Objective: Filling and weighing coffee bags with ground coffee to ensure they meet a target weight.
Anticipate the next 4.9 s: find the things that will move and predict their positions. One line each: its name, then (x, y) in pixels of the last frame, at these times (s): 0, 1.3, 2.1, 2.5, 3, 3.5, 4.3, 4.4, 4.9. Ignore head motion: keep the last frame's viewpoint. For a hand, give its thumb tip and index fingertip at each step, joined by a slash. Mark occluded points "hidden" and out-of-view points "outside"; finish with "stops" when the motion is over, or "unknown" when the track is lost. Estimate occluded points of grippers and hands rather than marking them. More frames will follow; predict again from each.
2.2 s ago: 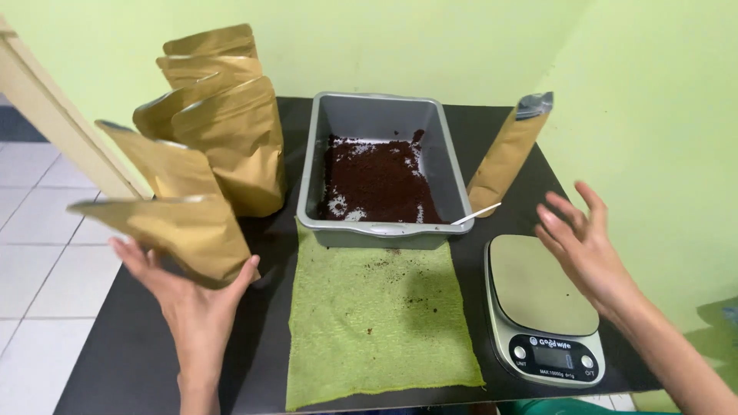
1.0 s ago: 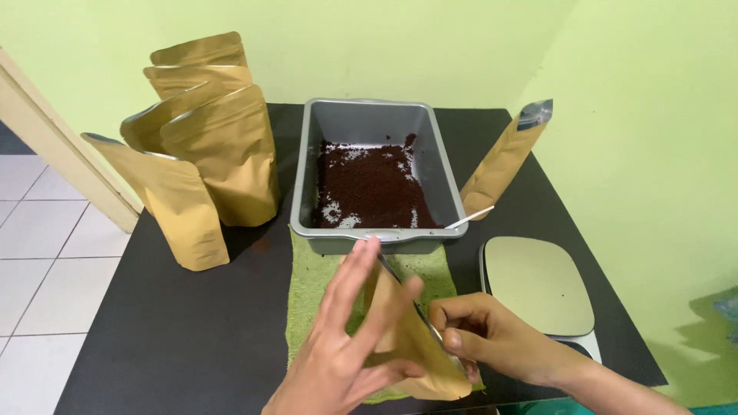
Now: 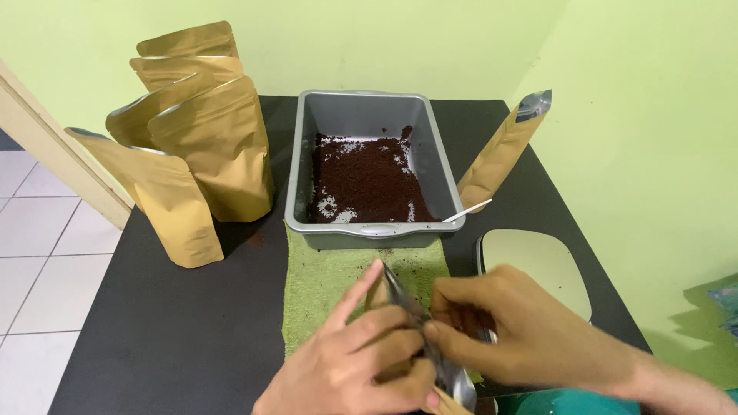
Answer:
kraft paper coffee pouch: (417, 340) (412, 323) (434, 75) (406, 70) (408, 70) (404, 62) (416, 105) (430, 101) (419, 98)
left hand: (432, 370)/(425, 367) (374, 327)/(387, 294) (382, 351)/(378, 328) (381, 349)/(382, 335) (378, 347)/(382, 344) (378, 343)/(383, 346) (378, 343)/(384, 345) (378, 343)/(383, 345) (383, 351)/(376, 321)
right hand: (425, 326)/(465, 337) (433, 389)/(429, 299) (487, 65)/(438, 46) (461, 63)/(389, 48) (471, 58)/(389, 48) (465, 44)/(391, 37) (474, 91)/(403, 89) (471, 91)/(406, 88) (476, 88)/(403, 79)

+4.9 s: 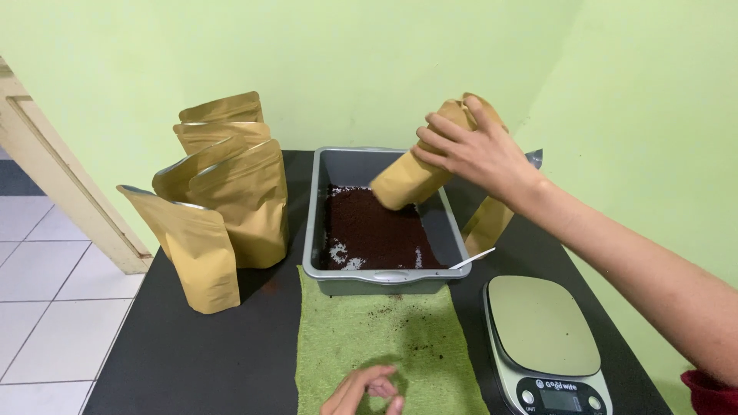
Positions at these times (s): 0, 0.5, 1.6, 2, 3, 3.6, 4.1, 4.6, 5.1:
kraft paper coffee pouch: (429, 156) (427, 158) (437, 155) (426, 156) (445, 166) (446, 167) (624, 257) (569, 210) (561, 200)
kraft paper coffee pouch: (191, 248) (191, 248) (191, 248) (191, 248) (191, 248) (191, 248) (191, 248) (193, 241) (184, 265)
left hand: (402, 393)/(395, 362) (425, 211)/(380, 126) (399, 180)/(383, 145) (426, 206)/(390, 145) (400, 177)/(378, 146) (398, 161)/(408, 157) (453, 249)/(453, 232) (250, 258)/(136, 232) (225, 279)/(154, 240)
right hand: (479, 147)/(416, 140) (448, 181)/(409, 137) (429, 114)/(457, 104) (420, 119)/(441, 108) (451, 111)/(487, 123) (483, 213)/(505, 163) (641, 304)/(629, 281) (568, 239)/(572, 234) (590, 275)/(596, 255)

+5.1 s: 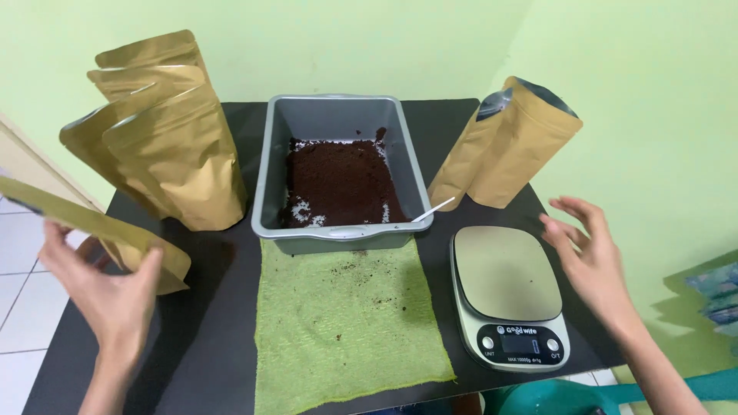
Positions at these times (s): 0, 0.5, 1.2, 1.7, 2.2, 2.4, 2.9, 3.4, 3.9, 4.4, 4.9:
kraft paper coffee pouch: (106, 236) (398, 333) (410, 329) (409, 329) (405, 326) (404, 326) (404, 326) (408, 328) (414, 337) (420, 339) (424, 348)
left hand: (156, 249)/(55, 211) (434, 390)/(387, 282) (424, 379)/(424, 340) (424, 370)/(417, 352) (422, 370)/(414, 355) (421, 369)/(413, 355) (420, 371)/(412, 355) (422, 373)/(414, 360) (399, 345)/(404, 349) (406, 339)/(410, 347) (407, 362)/(405, 362)
right hand: (551, 225)/(559, 203) (465, 310)/(453, 302) (422, 308)/(418, 300) (417, 319)/(417, 306) (415, 319)/(419, 307) (414, 319)/(420, 308) (412, 318)/(419, 298) (417, 299)/(415, 294) (446, 318)/(427, 308) (435, 335)/(424, 332) (448, 345)/(423, 337)

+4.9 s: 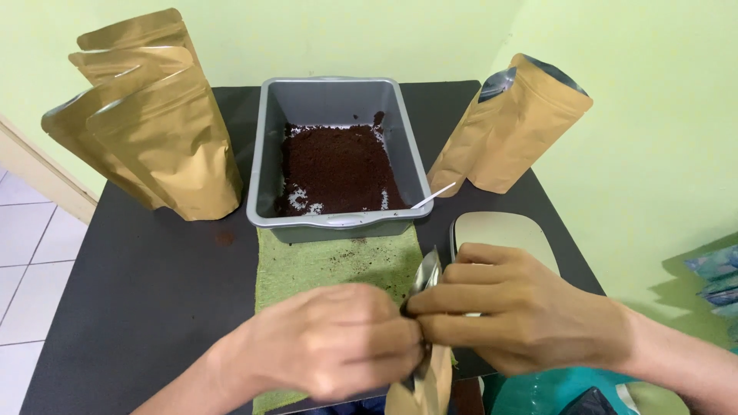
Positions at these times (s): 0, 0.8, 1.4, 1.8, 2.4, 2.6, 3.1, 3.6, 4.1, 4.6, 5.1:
kraft paper coffee pouch: (424, 334) (411, 345) (418, 307) (420, 272) (417, 269) (462, 308) (528, 125) (409, 68) (391, 63) (393, 53) (399, 57)
left hand: (408, 348)/(405, 348) (379, 363)/(380, 369) (423, 392)/(355, 251) (411, 321)/(344, 259) (410, 331)/(370, 272) (432, 362)/(401, 288) (346, 328)/(340, 296) (337, 323)/(338, 304) (331, 326)/(334, 309) stops
right hand: (450, 331)/(423, 323) (469, 334)/(445, 352) (476, 291)/(455, 292) (472, 282)/(455, 257) (556, 322)/(524, 196) (463, 396)/(440, 290) (502, 197)/(544, 99) (400, 72)/(363, 66) (392, 84)/(331, 91) (392, 70)/(323, 73) (414, 81)/(326, 80)

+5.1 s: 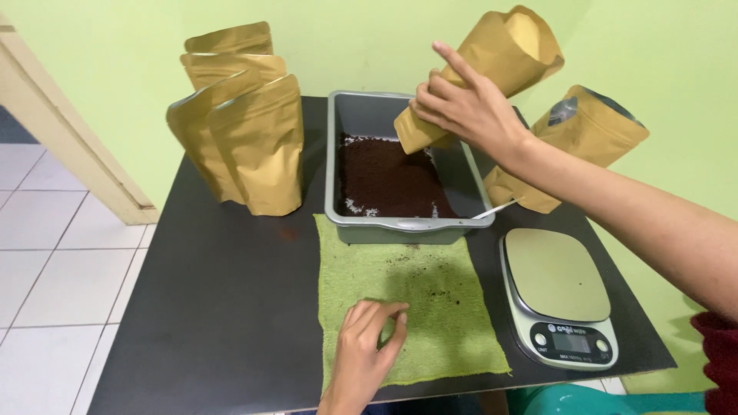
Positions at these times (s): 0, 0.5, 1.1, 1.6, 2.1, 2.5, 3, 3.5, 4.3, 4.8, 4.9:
kraft paper coffee pouch: (482, 78) (465, 61) (466, 57) (471, 62) (473, 100) (490, 91) (491, 96) (480, 87) (440, 72) (443, 74) (444, 92)
left hand: (405, 320)/(408, 309) (407, 322)/(410, 311) (410, 325)/(412, 314) (410, 325)/(412, 315) (409, 324)/(412, 314) (409, 324)/(412, 314) (408, 322)/(410, 312) (421, 227)/(391, 155) (434, 144)/(393, 100) (446, 138)/(371, 82) (441, 126)/(370, 80)
right hand: (490, 101)/(410, 94) (487, 86)/(402, 84) (511, 75)/(400, 73) (482, 70)/(407, 69) (478, 92)/(427, 86) (495, 114)/(432, 103) (495, 126)/(430, 110) (482, 110)/(418, 94) (441, 53)/(478, 38) (450, 30)/(462, 18) (446, 68)/(457, 34)

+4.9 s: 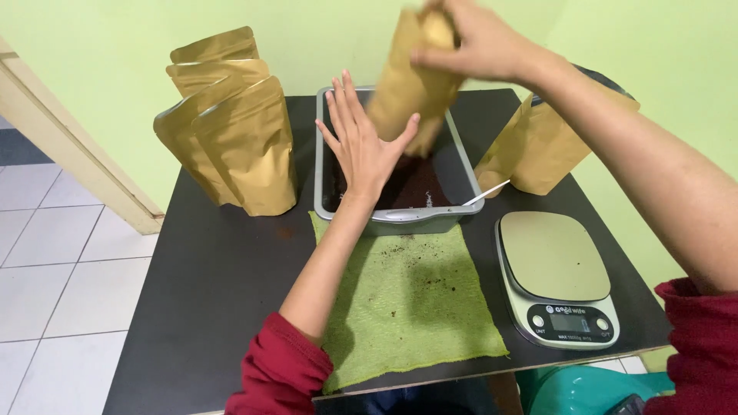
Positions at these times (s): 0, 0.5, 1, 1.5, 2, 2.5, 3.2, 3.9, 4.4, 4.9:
kraft paper coffee pouch: (415, 81) (418, 80) (404, 74) (398, 68) (449, 83) (435, 73) (409, 102) (471, 71) (470, 89) (476, 87)
left hand: (418, 115)/(343, 74) (435, 137)/(354, 78) (424, 128)/(359, 87) (398, 121)/(371, 95) (431, 131)/(354, 76) (392, 135)/(369, 81) (356, 129)/(337, 75) (368, 116)/(353, 83) (372, 100)/(354, 75) (233, 127)/(209, 119)
right hand: (413, 57)/(423, 22) (406, 46)/(426, 28) (378, 42)/(396, 20) (379, 63)/(402, 30) (445, 60)/(462, 23) (440, 70)/(463, 40) (408, 100)/(412, 88) (466, 91)/(470, 88) (454, 109)/(483, 106) (450, 335)/(467, 319)

